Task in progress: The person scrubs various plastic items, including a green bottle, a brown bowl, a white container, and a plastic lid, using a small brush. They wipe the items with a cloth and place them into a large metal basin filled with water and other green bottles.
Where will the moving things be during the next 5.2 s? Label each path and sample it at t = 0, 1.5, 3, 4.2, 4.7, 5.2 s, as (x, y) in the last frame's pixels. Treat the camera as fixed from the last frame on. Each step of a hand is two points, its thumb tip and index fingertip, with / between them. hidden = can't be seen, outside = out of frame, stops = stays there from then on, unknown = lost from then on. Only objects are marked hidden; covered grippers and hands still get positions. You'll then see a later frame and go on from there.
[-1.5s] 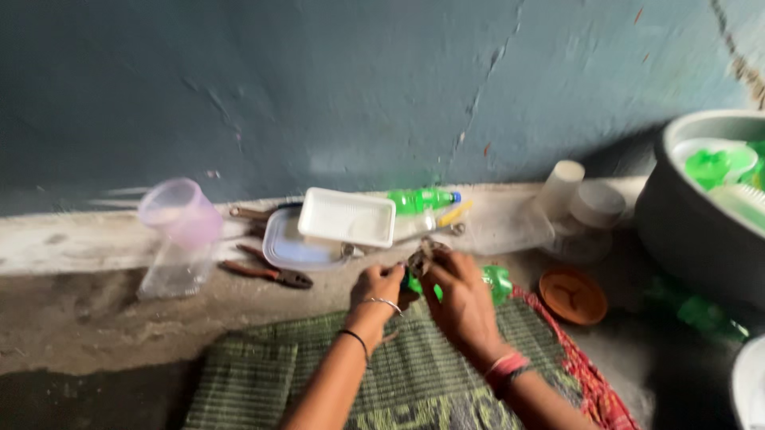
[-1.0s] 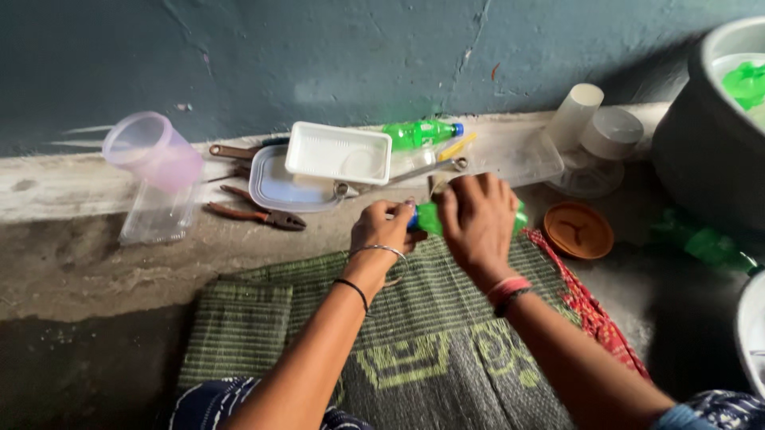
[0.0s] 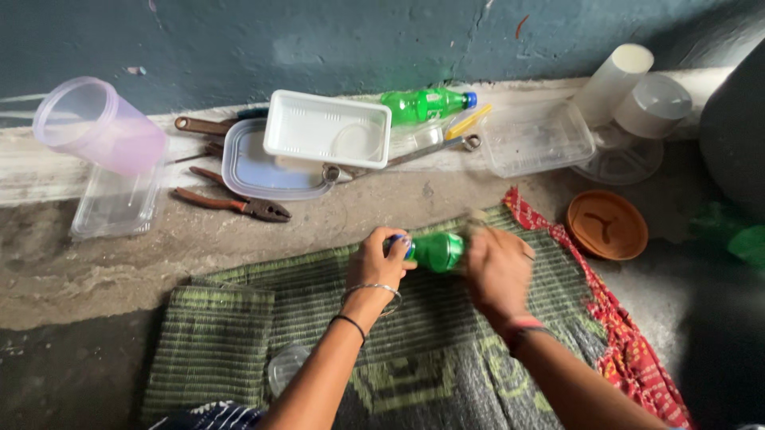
green plastic bottle with blue cap: (452, 252) (437, 244) (451, 243) (438, 248) (457, 243) (464, 238)
dark striped wiping cloth: (477, 225) (504, 264) (389, 233) (445, 221) (399, 241) (486, 286)
left hand: (404, 243)/(404, 241) (406, 265)/(398, 240) (393, 250)/(393, 245) (399, 253)/(402, 236) (393, 245)/(389, 257) (474, 226)/(442, 199)
right hand: (475, 237)/(468, 232) (456, 220)/(451, 203) (402, 239)/(398, 233) (460, 227)/(456, 221) (412, 259)/(409, 234) (488, 221)/(488, 225)

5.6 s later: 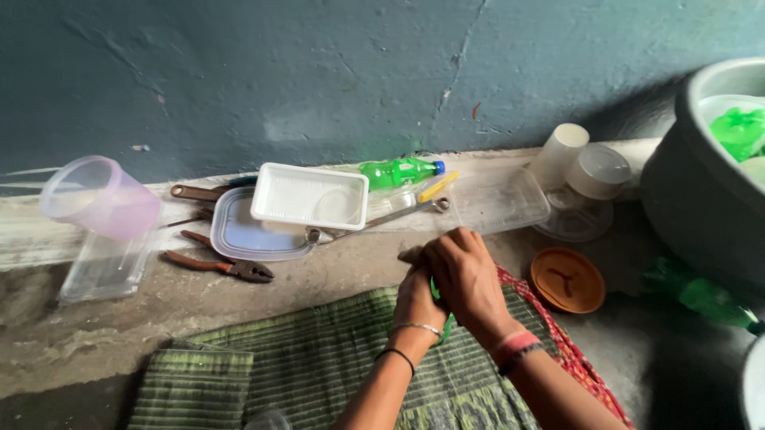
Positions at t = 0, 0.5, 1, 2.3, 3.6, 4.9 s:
green plastic bottle with blue cap: (442, 305) (505, 265) outside outside stops
dark striped wiping cloth: (415, 256) (535, 237) outside (528, 285) (274, 241) (395, 277)
round orange-brown lid: (567, 281) (567, 281) (567, 281) (486, 258) (377, 247) (400, 281)
left hand: (449, 286)/(437, 258) (498, 274)/(518, 243) (726, 220)/(713, 120) (453, 248)/(463, 266) (314, 235)/(343, 212) (380, 294)/(384, 268)
right hand: (429, 260)/(428, 255) (522, 240)/(547, 233) outside (517, 263)/(511, 256) (275, 316)/(283, 263) (406, 238)/(420, 244)

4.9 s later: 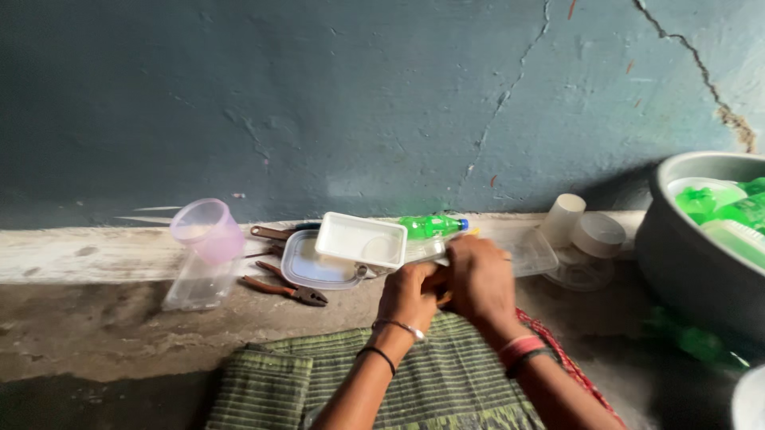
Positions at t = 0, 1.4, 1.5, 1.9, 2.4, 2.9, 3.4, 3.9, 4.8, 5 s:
dark striped wiping cloth: (447, 275) (478, 244) (452, 244) (477, 240) (461, 237) (448, 239) (479, 245) (414, 265) (449, 262) (437, 268)
round orange-brown lid: (447, 282) (454, 276) (456, 292) (458, 276) (466, 298) (431, 281) (446, 279) (430, 274) (466, 284) (475, 287)
left hand: (434, 290)/(435, 273) (448, 270)/(444, 256) (447, 277)/(447, 259) (446, 271)/(443, 255) (458, 271)/(457, 258) (415, 260)/(426, 244) (419, 261)/(428, 248) (394, 262)/(406, 251) (440, 272)/(453, 257) (428, 273)/(437, 258)
right hand: (456, 247)/(463, 255) (480, 226)/(473, 238) (466, 232)/(465, 239) (489, 214)/(477, 234) (479, 217)/(474, 227) (440, 264)/(447, 228) (490, 248)/(494, 230) (428, 329)/(411, 285) (455, 276)/(459, 237) (443, 321)/(441, 272)

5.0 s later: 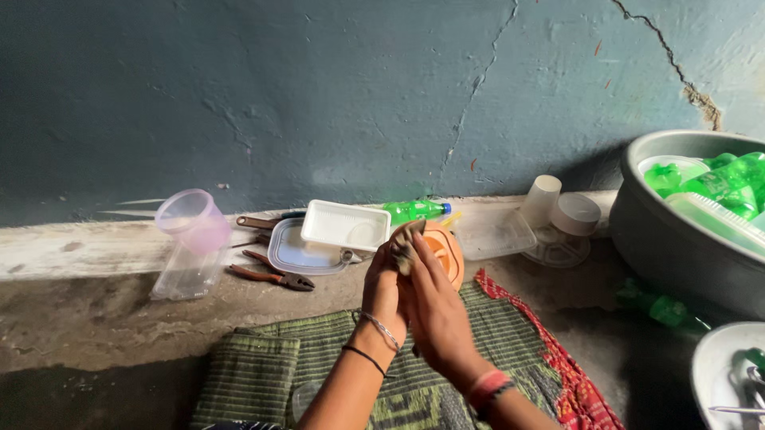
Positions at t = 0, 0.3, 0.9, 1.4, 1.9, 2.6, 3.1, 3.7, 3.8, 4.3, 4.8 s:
dark striped wiping cloth: (404, 245) (460, 246) (431, 240) (459, 258) (480, 270) (430, 264) (399, 277) (429, 252) (431, 272) (401, 243) (408, 279)
round orange-brown lid: (438, 259) (420, 259) (437, 248) (430, 278) (421, 297) (412, 289) (417, 275) (406, 274) (400, 268) (426, 265) (399, 263)
left hand: (399, 251)/(408, 237) (388, 244)/(401, 237) (408, 244)/(419, 231) (398, 264)/(411, 260) (396, 283)/(405, 270) (385, 255)/(398, 243) (372, 255)/(388, 242) (378, 250)/(384, 233) (377, 248)/(383, 231) (387, 240)/(397, 228) (369, 233)/(381, 221)
right hand: (412, 294)/(408, 248) (457, 263)/(458, 232) (414, 257)/(440, 215) (486, 228)/(466, 234) (517, 228)/(488, 246) (451, 285)/(442, 272) (408, 324)/(388, 309) (432, 283)/(428, 275) (433, 295)/(427, 289) (397, 280)/(391, 257) (434, 307)/(418, 296)

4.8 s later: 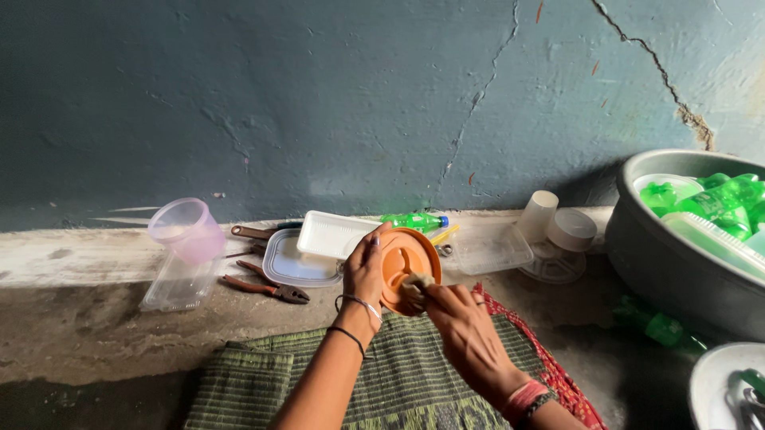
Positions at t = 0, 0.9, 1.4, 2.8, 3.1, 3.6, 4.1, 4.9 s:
dark striped wiping cloth: (415, 288) (444, 245) (412, 288) (717, 200) (687, 194) (664, 173) (486, 217) (324, 333)
round orange-brown lid: (405, 271) (415, 275) (426, 270) (681, 181) (655, 189) stops
left hand: (375, 240)/(387, 228) (387, 249)/(395, 235) (384, 247)/(390, 235) (658, 222)/(634, 214) (667, 238)/(635, 224) (637, 254)/(614, 211) (478, 276)/(478, 227) outside/(314, 396)
right hand: (442, 317)/(426, 306) (444, 267)/(447, 260) (417, 323)/(408, 304) (708, 195)/(700, 191) (673, 195)/(674, 198) (647, 179)/(664, 179) (483, 234)/(490, 221) (315, 368)/(329, 338)

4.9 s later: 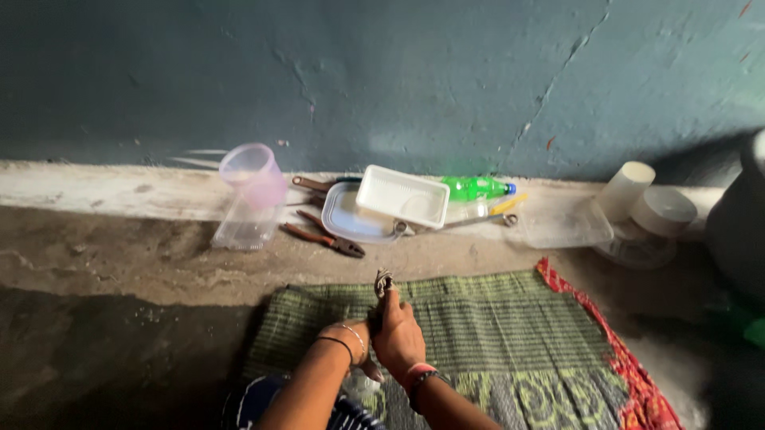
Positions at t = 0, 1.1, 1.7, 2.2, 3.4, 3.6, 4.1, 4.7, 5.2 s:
dark striped wiping cloth: (382, 290) (462, 229) (515, 208) (521, 200) (504, 236) (499, 258) (479, 268) stops
small clear plastic cup: hidden (425, 246) (496, 231) (490, 224) (487, 250) (474, 277) (474, 274) (468, 266) (467, 277)
left hand: (373, 381)/(367, 348) (413, 230)/(428, 232) (486, 202)/(511, 205) (469, 199)/(491, 205) (486, 232)/(501, 238) (478, 275)/(482, 265) (477, 292)/(470, 254) (475, 282)/(461, 248) (469, 288)/(460, 261)
right hand: (371, 322)/(386, 295) (480, 231)/(475, 218) (521, 186)/(516, 189) (531, 214)/(533, 167) (508, 241)/(512, 218) (497, 257)/(504, 252) (476, 267)/(477, 259) (484, 278)/(474, 258) (488, 269)/(478, 262)

